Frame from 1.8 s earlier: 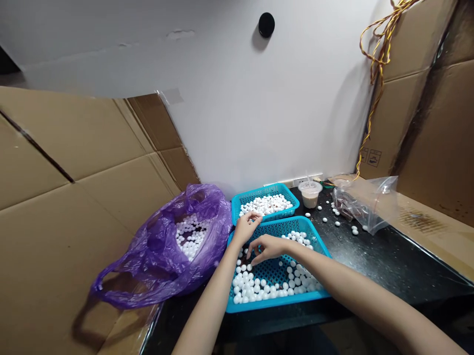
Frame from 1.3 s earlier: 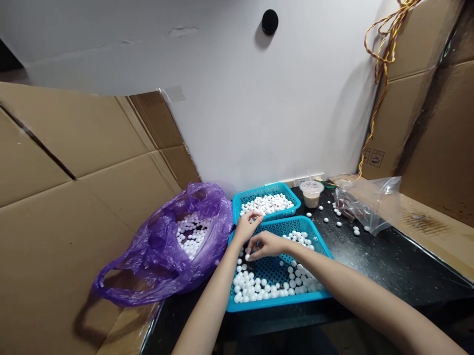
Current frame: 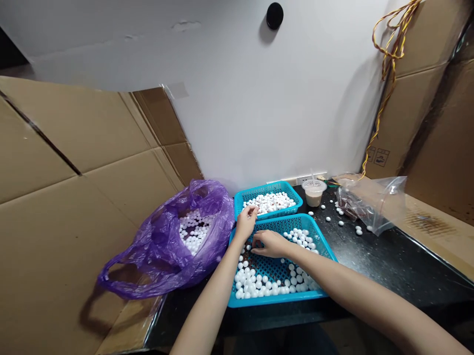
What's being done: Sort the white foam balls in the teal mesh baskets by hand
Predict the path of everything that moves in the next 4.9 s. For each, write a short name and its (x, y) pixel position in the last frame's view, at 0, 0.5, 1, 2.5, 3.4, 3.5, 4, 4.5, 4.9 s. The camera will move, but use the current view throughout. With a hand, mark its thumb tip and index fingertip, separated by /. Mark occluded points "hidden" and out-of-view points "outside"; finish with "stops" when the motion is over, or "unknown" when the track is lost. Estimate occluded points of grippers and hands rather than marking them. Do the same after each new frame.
small white foam ball: (250, 212) (250, 212) (263, 208) (265, 209) (264, 205) (263, 205) hidden hidden hidden
right hand: (254, 251)/(255, 247) (257, 245)/(255, 245) (267, 209)/(268, 211) (268, 211)/(267, 213) (266, 206)/(265, 207) (267, 205)/(266, 205) (266, 206)/(262, 208) (266, 207)/(265, 209) (271, 203)/(273, 203)

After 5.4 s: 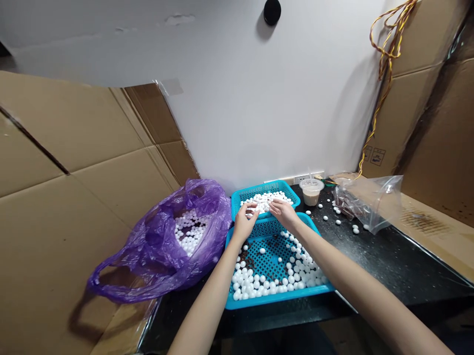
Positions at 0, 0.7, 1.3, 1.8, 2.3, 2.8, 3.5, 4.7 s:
right hand: (270, 202)/(271, 199) (254, 249)/(246, 246) (252, 251)/(250, 249) (249, 260)/(246, 255) (247, 263)/(243, 263) (252, 258)/(247, 258) (254, 265)/(251, 266) (265, 272)/(264, 270)

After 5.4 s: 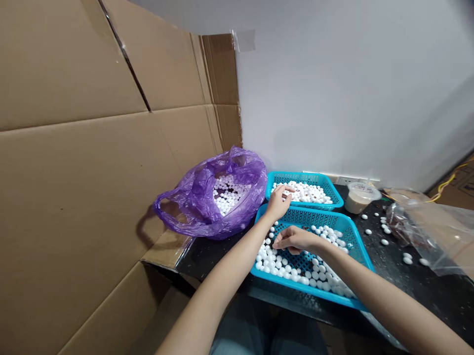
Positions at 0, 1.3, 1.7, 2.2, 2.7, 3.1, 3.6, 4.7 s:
right hand: (273, 247)/(277, 248) (272, 252)/(279, 254) (273, 250)/(278, 254) (275, 251)/(278, 254) (276, 252)/(277, 254) (276, 252)/(276, 253) (274, 248)/(277, 248) (312, 190)/(315, 189)

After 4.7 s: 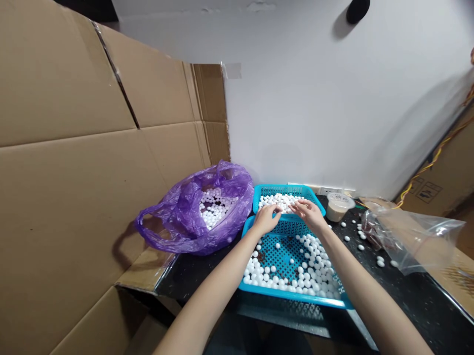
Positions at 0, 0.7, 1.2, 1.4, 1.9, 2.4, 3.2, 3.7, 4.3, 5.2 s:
right hand: (296, 203)/(299, 202) (292, 208)/(293, 204) (282, 237)/(276, 236) (281, 237)/(277, 236) (274, 241)/(274, 242) (270, 250)/(269, 248) (279, 267)/(276, 268) stops

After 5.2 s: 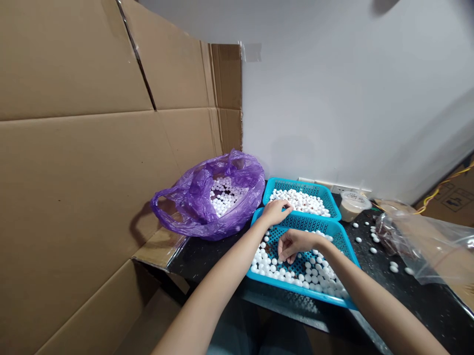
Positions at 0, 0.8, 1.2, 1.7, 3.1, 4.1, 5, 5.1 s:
right hand: (283, 260)/(281, 259) (282, 262)/(280, 260) (280, 264)/(280, 260) (282, 263)/(278, 260) (278, 235)/(277, 238) (277, 247)/(278, 245) (282, 256)/(276, 256) (282, 259)/(276, 259)

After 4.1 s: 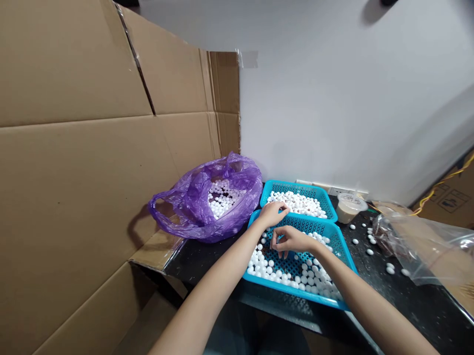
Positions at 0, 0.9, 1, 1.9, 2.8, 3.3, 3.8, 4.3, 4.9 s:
right hand: (273, 249)/(275, 247) (278, 258)/(273, 258) (278, 261)/(272, 261) (275, 263)/(273, 263) (274, 263)/(272, 263) (275, 262)/(272, 259) (276, 264)/(271, 262) (275, 263)/(272, 263) (272, 259)/(272, 263)

